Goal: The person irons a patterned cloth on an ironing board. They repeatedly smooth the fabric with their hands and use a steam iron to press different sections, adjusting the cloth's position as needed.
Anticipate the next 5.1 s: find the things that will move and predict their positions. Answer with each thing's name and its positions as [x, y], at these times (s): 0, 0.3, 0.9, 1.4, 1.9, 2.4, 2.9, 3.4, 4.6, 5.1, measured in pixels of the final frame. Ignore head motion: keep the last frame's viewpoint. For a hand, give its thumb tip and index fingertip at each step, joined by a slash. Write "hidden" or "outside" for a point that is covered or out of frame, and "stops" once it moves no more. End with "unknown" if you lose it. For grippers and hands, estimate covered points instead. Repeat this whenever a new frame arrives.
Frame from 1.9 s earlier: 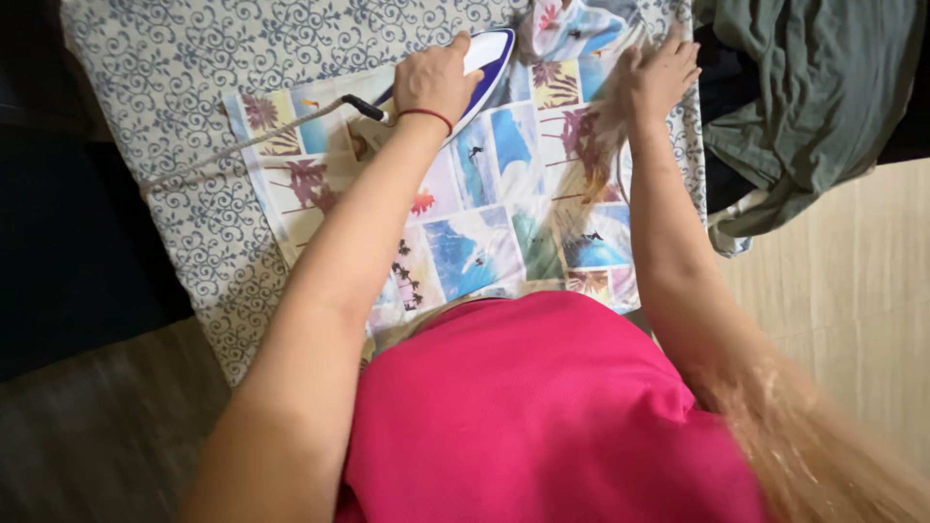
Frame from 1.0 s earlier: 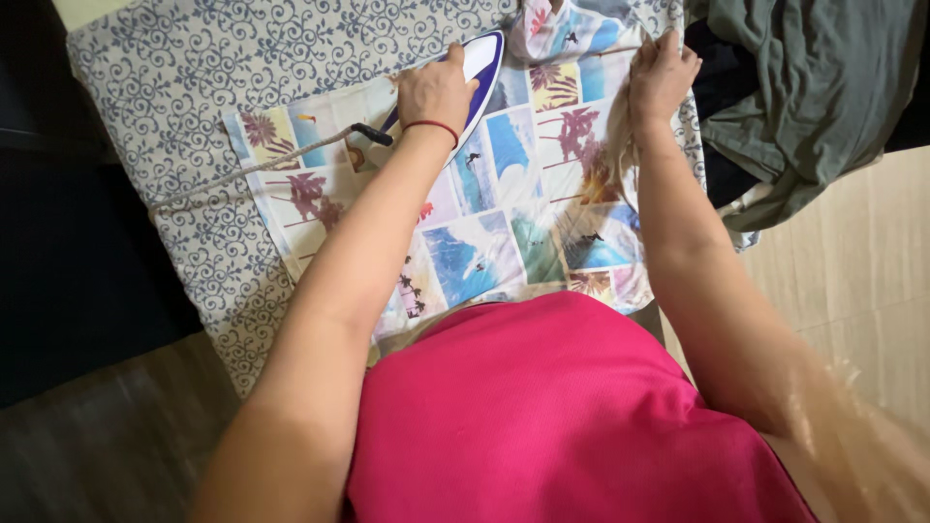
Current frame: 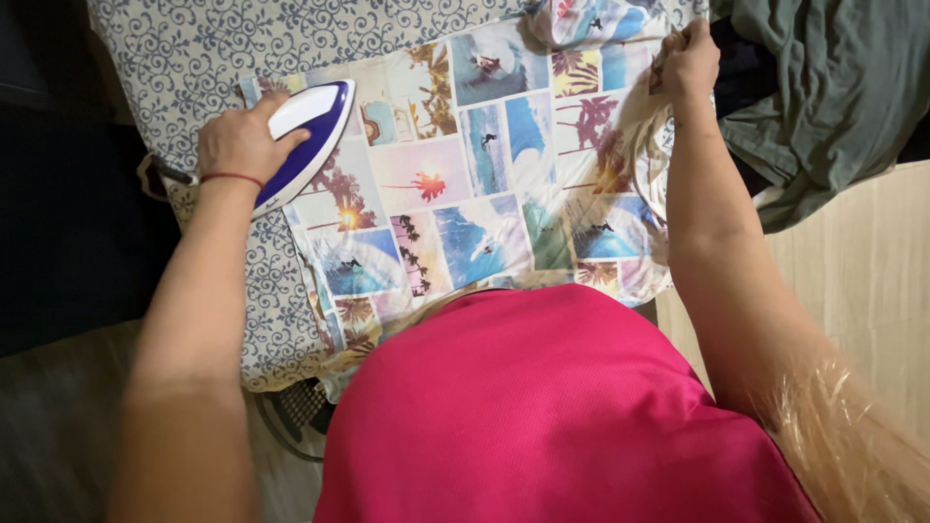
purple and white steam iron: [291, 142] [334, 120] [358, 90] [305, 109] [359, 71] [368, 72] [251, 127] [284, 126] [481, 95] [569, 136]
surf and palm print T-shirt: [472, 189] [470, 189] [469, 187] [469, 187] [469, 187] [469, 187] [469, 187] [469, 187] [469, 187] [492, 200]
left hand: [307, 135]/[285, 99] [356, 110]/[335, 75] [375, 79]/[354, 45] [322, 109]/[306, 73] [380, 66]/[364, 32] [384, 63]/[368, 28] [267, 114]/[241, 83] [305, 115]/[281, 84] [508, 94]/[490, 68] [597, 134]/[608, 105]
right hand: [671, 36]/[684, 38] [671, 39]/[682, 41] [533, 52]/[527, 11] [472, 73]/[474, 26] [466, 82]/[481, 25] [468, 80]/[483, 22] [473, 81]/[482, 33] [462, 120]/[457, 84] [598, 105]/[620, 71] [689, 100]/[706, 93]

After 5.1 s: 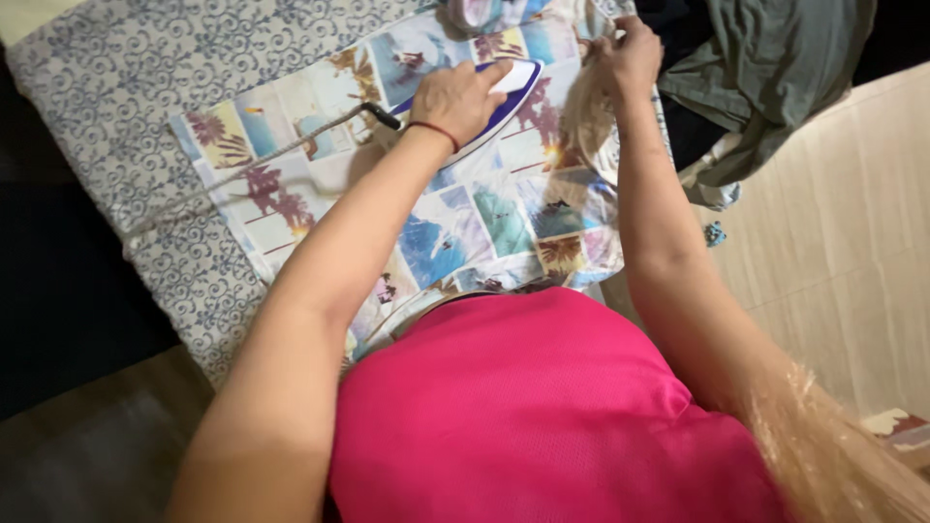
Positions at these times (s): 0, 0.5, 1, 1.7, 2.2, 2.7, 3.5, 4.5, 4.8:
purple and white steam iron: [477, 108] [538, 45] [533, 54] [547, 32] [549, 52] [526, 38] [547, 9] [473, 74] [358, 103]
surf and palm print T-shirt: [430, 183] [419, 184] [410, 169] [406, 170] [405, 165] [403, 169] [402, 163] [412, 182] [412, 182]
left hand: [503, 99]/[508, 66] [567, 24]/outside [565, 37]/outside [579, 22]/outside [583, 36]/[590, 4] [563, 21]/outside outside [494, 58]/[486, 24] [367, 66]/[348, 33]
right hand: [602, 38]/[618, 26] [606, 28]/[608, 38] [603, 33]/[615, 38] [604, 41]/[610, 48] [618, 39]/[620, 48] [619, 40]/[619, 49] [618, 35]/[620, 45] [615, 34]/[630, 27] [502, 75]/[504, 30]

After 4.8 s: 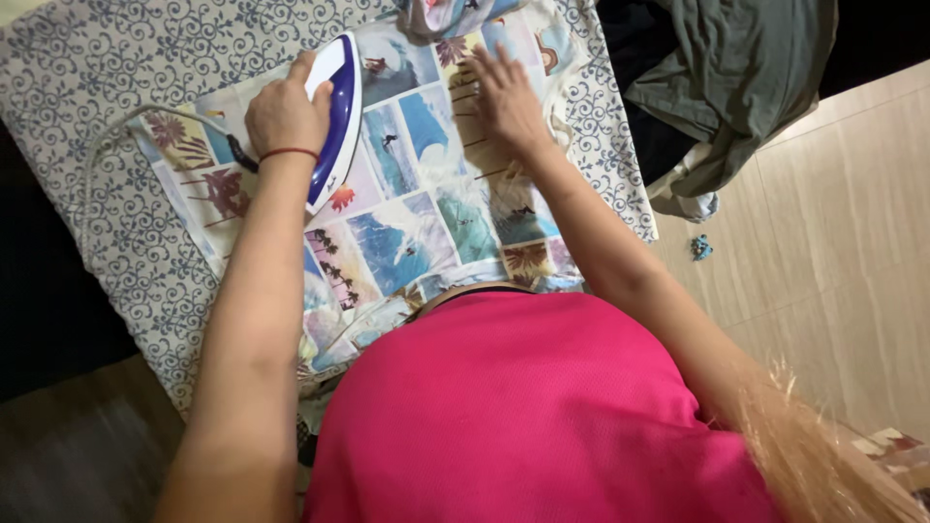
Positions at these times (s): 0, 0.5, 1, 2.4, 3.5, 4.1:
purple and white steam iron: [323, 122] [351, 84] [359, 85] [219, 196] [366, 230] [444, 217]
left hand: [331, 86]/[312, 53] [363, 57]/[347, 21] [369, 58]/[348, 22] [217, 165]/[190, 136] [384, 220]/[377, 189] [466, 215]/[472, 185]
right hand: [474, 95]/[475, 50] [461, 110]/[463, 68] [462, 111]/[461, 69] [474, 114]/[476, 80] [561, 199]/[580, 192] [574, 201]/[594, 192]

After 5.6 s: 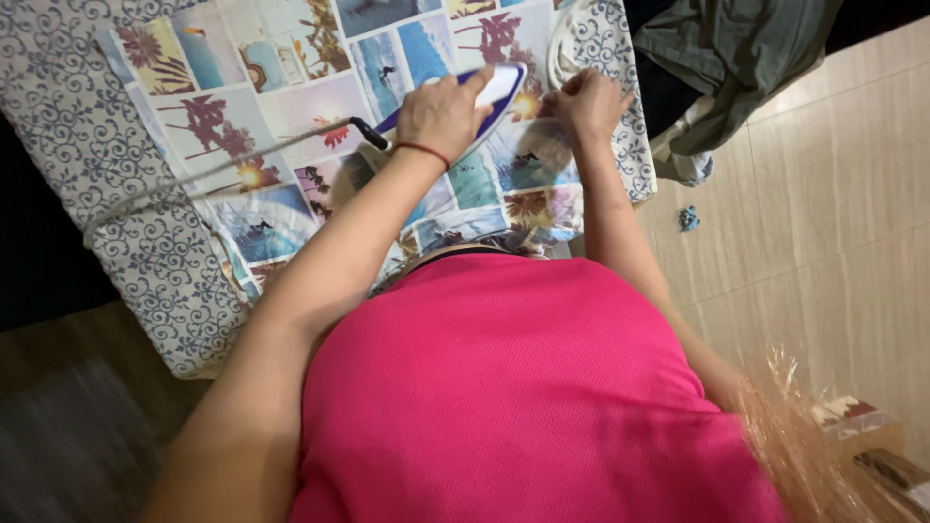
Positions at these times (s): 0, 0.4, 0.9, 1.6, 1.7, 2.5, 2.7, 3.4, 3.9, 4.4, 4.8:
purple and white steam iron: [462, 110] [484, 99] [504, 90] [480, 133] [490, 133] [506, 149] [511, 142] [295, 164] [286, 171] [311, 168] [195, 219]
surf and palm print T-shirt: [375, 122] [372, 120] [376, 113] [377, 118] [377, 119] [381, 112] [382, 117] [397, 126] stops
left hand: [491, 113]/[491, 76] [509, 97]/[511, 60] [528, 87]/[529, 51] [507, 142]/[517, 113] [517, 138]/[525, 108] [540, 155]/[554, 129] [547, 146]/[554, 115] [310, 130]/[280, 98] [320, 129]/[296, 96] [344, 130]/[324, 100] [204, 166]/[164, 144]
right hand: [552, 95]/[565, 91] [559, 98]/[561, 89] [569, 94]/[573, 92] [586, 134]/[600, 131] [591, 135]/[607, 134] [611, 128]/[622, 132] [610, 130]/[621, 131] [475, 105]/[472, 66] stops

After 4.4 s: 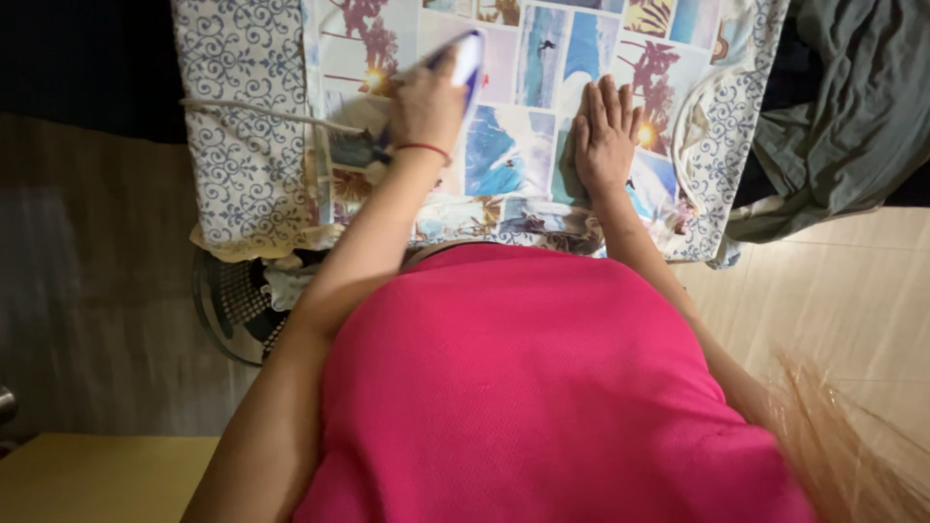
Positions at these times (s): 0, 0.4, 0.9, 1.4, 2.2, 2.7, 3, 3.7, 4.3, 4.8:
purple and white steam iron: [440, 102] [320, 95] [415, 77] [261, 30] outside outside stops
surf and palm print T-shirt: [509, 102] [509, 102] [509, 102] [509, 102] [509, 102] [509, 102] [494, 113] [506, 10] [514, 9] [520, 21]
left hand: [458, 87]/[454, 50] [321, 56]/[295, 18] [439, 58]/[434, 21] outside outside outside outside outside [322, 13]/[294, 3] [338, 82]/[299, 84]
right hand: [579, 120]/[592, 85] [581, 117]/[597, 82] [590, 113]/[611, 77] [590, 112]/[610, 77] [606, 103]/[622, 64] [697, 5]/outside outside outside [689, 108]/[708, 122] [679, 154]/[698, 162]

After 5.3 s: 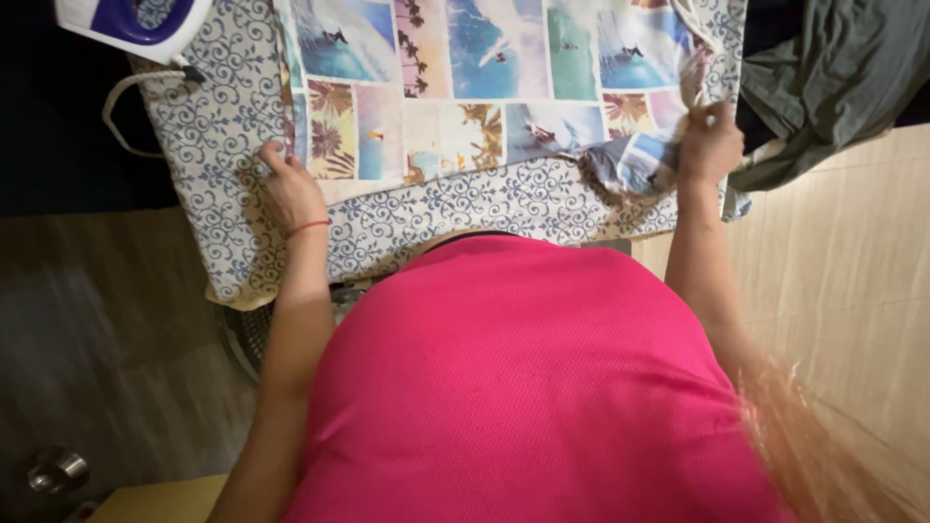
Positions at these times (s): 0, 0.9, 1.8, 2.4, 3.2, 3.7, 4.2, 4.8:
left hand: [294, 156]/[277, 145] [310, 151]/[297, 158] [316, 185]/[293, 174] [306, 45]/[289, 47] [357, 113]/[330, 79] [351, 126]/[309, 100] [354, 46]/[323, 4] [237, 10]/outside
right hand: [695, 108]/[705, 115] [551, 160]/[562, 151] [561, 180]/[556, 175] [525, 172]/[523, 168] [482, 191]/[483, 177] [483, 191]/[472, 179] [486, 199]/[468, 183] [472, 190]/[457, 175]

